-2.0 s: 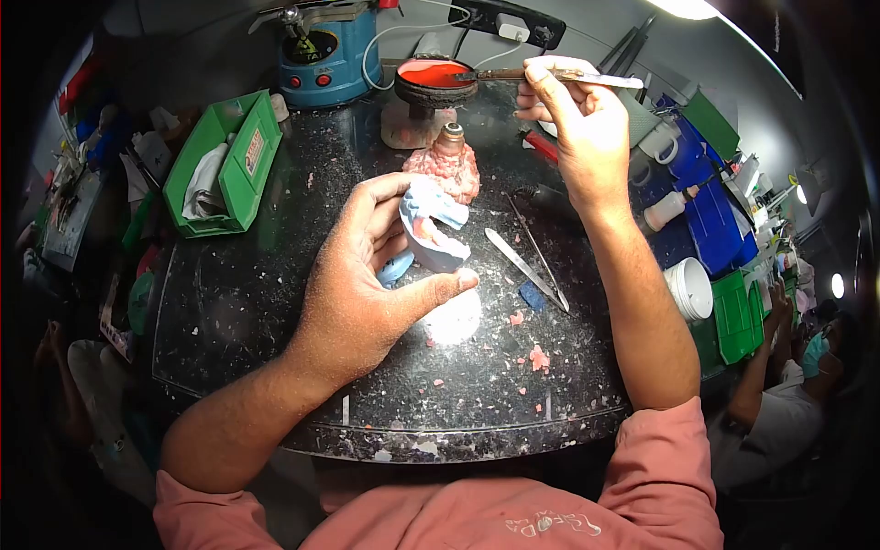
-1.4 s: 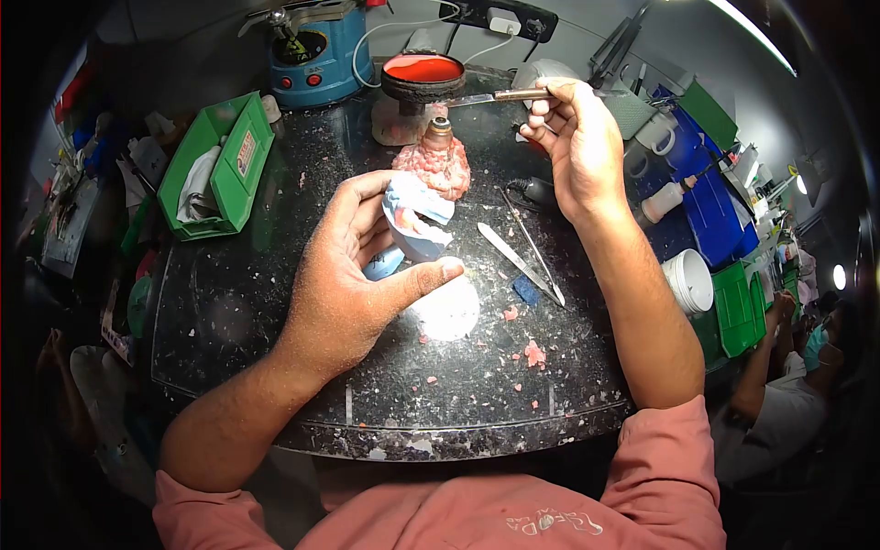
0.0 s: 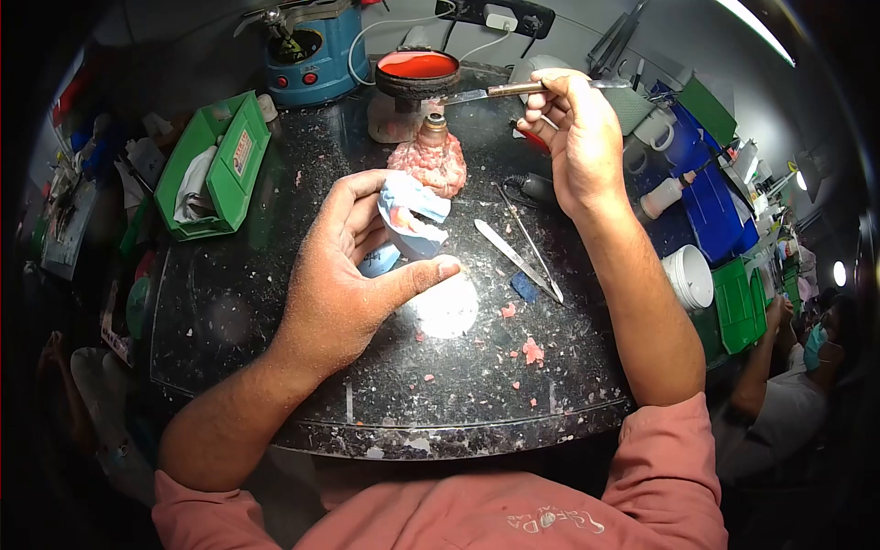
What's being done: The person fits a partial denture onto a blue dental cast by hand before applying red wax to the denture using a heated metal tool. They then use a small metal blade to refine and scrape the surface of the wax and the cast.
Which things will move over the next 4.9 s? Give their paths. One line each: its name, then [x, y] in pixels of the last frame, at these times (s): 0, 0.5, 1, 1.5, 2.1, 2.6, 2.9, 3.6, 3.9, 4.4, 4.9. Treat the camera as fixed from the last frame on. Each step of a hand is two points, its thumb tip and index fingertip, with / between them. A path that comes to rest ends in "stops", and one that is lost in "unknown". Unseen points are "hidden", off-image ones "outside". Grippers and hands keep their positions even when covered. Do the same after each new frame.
wooden-handled wax knife: [520, 89] [495, 119] [495, 130] [493, 131] [494, 129] [501, 130] [499, 137] [510, 137] stops
right hand: [559, 76]/[538, 80] [540, 85]/[509, 100] [533, 97]/[502, 101] [522, 105]/[493, 110] [513, 109]/[489, 104] [521, 110]/[497, 102] [521, 114]/[495, 111] [541, 114]/[513, 103] [535, 116]/[510, 103] [543, 111]/[518, 98] [537, 116]/[506, 104]

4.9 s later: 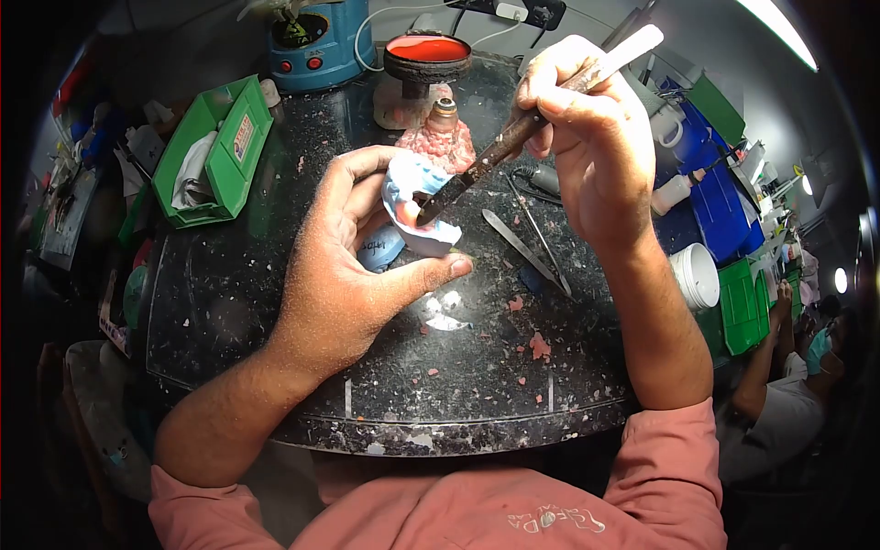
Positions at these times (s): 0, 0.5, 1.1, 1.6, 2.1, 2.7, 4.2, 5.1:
blue dental cast with partial denture: [419, 202] [421, 205] [420, 204] [462, 261] [473, 274] [482, 286] [458, 286] [450, 305]
wooden-handled wax knife: [529, 124] [531, 121] [569, 87] hidden hidden hidden [512, 249] [512, 249]
thin metal wax carver: [538, 231] [538, 231] [538, 231] [538, 231] [538, 231] [538, 231] [604, 233] [533, 344]
left hand: [459, 273]/[411, 156] [464, 275]/[415, 160] [462, 277]/[412, 159] [492, 368]/[448, 171] [492, 380]/[460, 186] [511, 399]/[458, 192] [459, 335]/[470, 234] [428, 290]/[516, 251]
right hand: [559, 102]/[525, 89] [564, 102]/[531, 86] [628, 64]/[598, 59] [528, 256]/[541, 243] [580, 313]/[587, 303] [512, 367]/[499, 374] [662, 225]/[599, 230] [563, 373]/[569, 328]

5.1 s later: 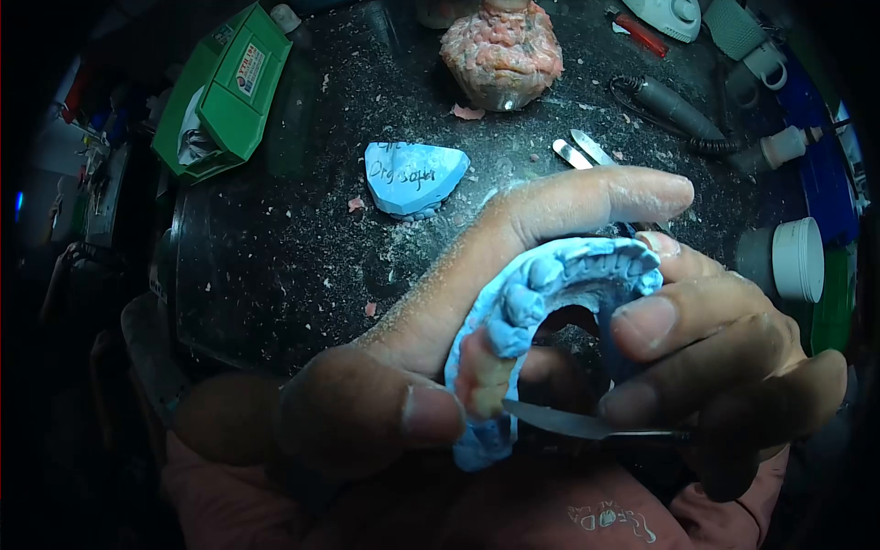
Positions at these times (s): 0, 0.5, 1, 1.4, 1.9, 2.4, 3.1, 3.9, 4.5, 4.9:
thin metal wax carver: [674, 434] [664, 435] [658, 423] [649, 421] [640, 428] stops
left hand: [440, 434]/[646, 203] [451, 406]/[639, 207] unknown
right hand: [690, 451]/[729, 389] [663, 465]/[694, 412] [711, 442]/[717, 407] [626, 447]/[671, 408] [589, 444]/[656, 420] [569, 380]/[643, 390] [564, 385]/[639, 422] [591, 400]/[656, 412] [593, 430]/[660, 434] [593, 416]/[666, 429]

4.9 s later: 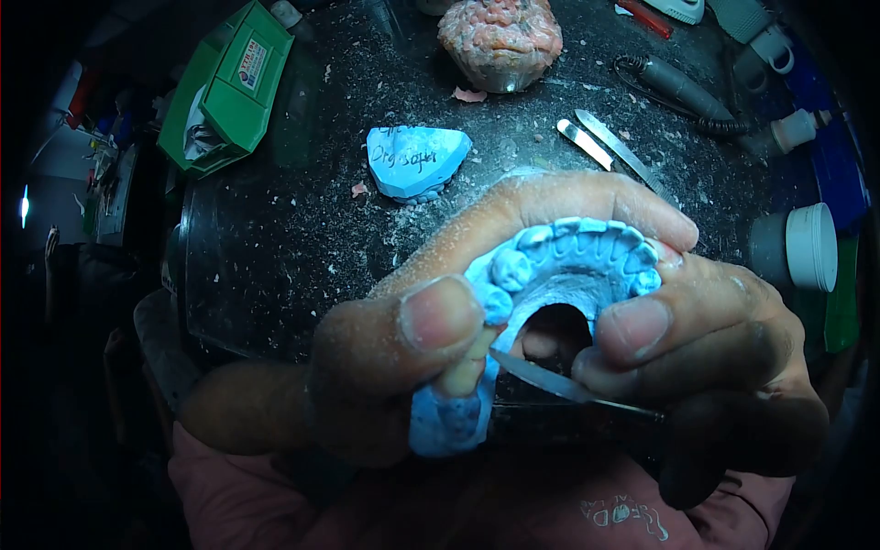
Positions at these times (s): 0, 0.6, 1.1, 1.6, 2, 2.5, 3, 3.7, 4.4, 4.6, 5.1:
blue dental cast with partial denture: [520, 302] [522, 307] [512, 280] [501, 314] [515, 306] [491, 315] [523, 215] [498, 162] [491, 150] [488, 150] [454, 150]
thin metal wax carver: [652, 412] [654, 414] [706, 365] [695, 414] [696, 402] [699, 391] hidden outside outside stops
left hand: [304, 273]/[614, 197] [297, 291]/[621, 202] [320, 115]/[634, 164] [331, 171]/[663, 152] unknown
right hand: [599, 400]/[678, 417] [586, 404]/[669, 436] [759, 413]/[719, 334] [694, 400]/[688, 372] [708, 345]/[665, 352] [768, 416]/[736, 352] unknown

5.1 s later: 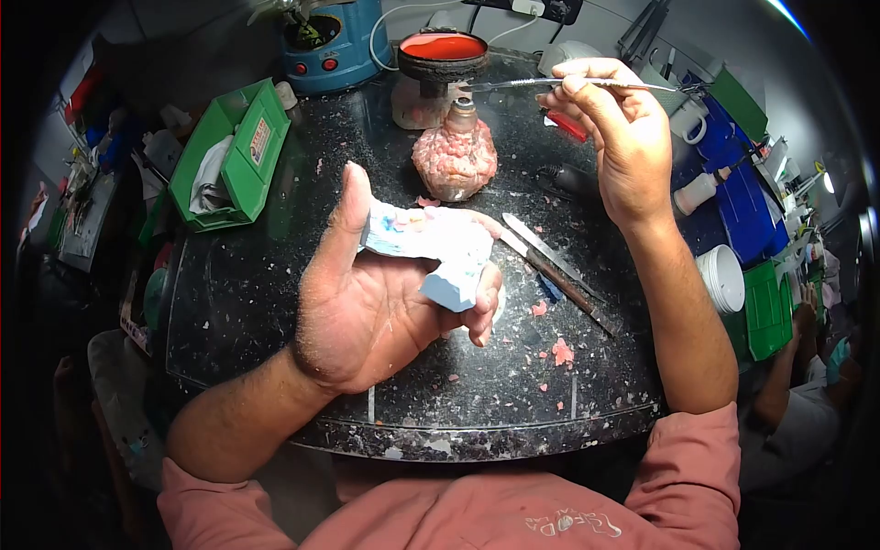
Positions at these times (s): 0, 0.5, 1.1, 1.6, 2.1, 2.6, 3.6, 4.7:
blue dental cast with partial denture: [433, 250] [432, 259] [420, 267] [423, 240] [388, 255] stops
thin metal wax carver: [571, 81] [575, 79] [573, 81] [573, 82] [539, 159] [538, 166] [548, 153] [593, 127]
left hand: [335, 166]/[501, 217] [365, 174]/[462, 244] [387, 197]/[466, 233] [386, 190]/[439, 187] [283, 142]/[414, 204] [282, 156]/[410, 203] [285, 147]/[419, 207] [314, 158]/[433, 212]
right hand: [577, 81]/[563, 76] [599, 74]/[575, 68] [601, 75]/[582, 74] [602, 77]/[583, 76] [577, 135]/[551, 133] [568, 145]/[549, 139] [581, 125]/[567, 131] [653, 109]/[611, 94]

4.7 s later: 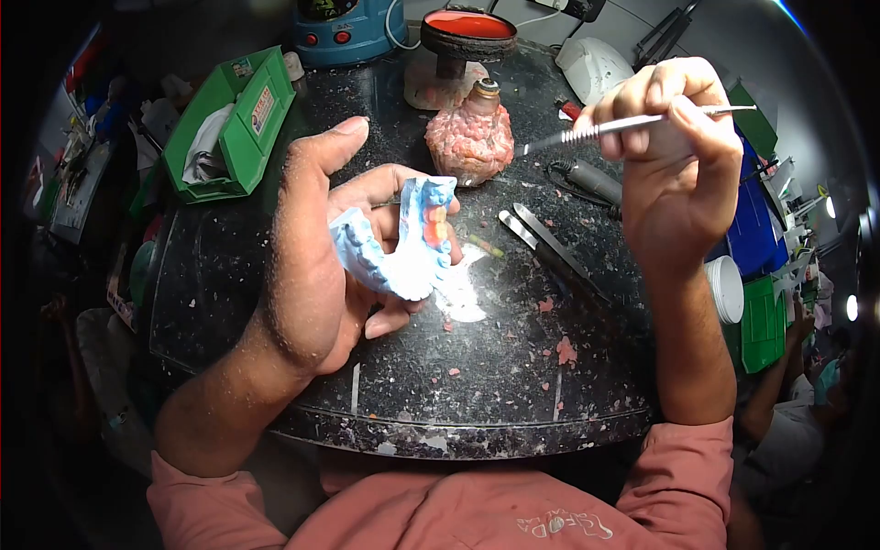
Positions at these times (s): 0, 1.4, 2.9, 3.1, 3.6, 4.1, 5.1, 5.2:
blue dental cast with partial denture: [400, 242] [363, 193] [364, 199] [364, 199] [363, 199] [362, 200] [369, 205] [371, 210]
thin metal wax carver: [633, 122] [562, 132] [566, 140] [562, 142] [557, 139] [551, 150] [583, 107] [631, 72]
left hand: [328, 122]/[450, 195] [258, 99]/[398, 151] [255, 105]/[405, 156] [259, 102]/[406, 159] [258, 99]/[407, 159] [251, 102]/[405, 155] [249, 107]/[414, 160] [256, 109]/[424, 168]
right hand: [694, 113]/[653, 92] [629, 117]/[587, 102] [632, 142]/[595, 113] [623, 141]/[585, 114] [621, 134]/[584, 115] [623, 125]/[584, 113] [685, 111]/[637, 82] [732, 92]/[676, 70]

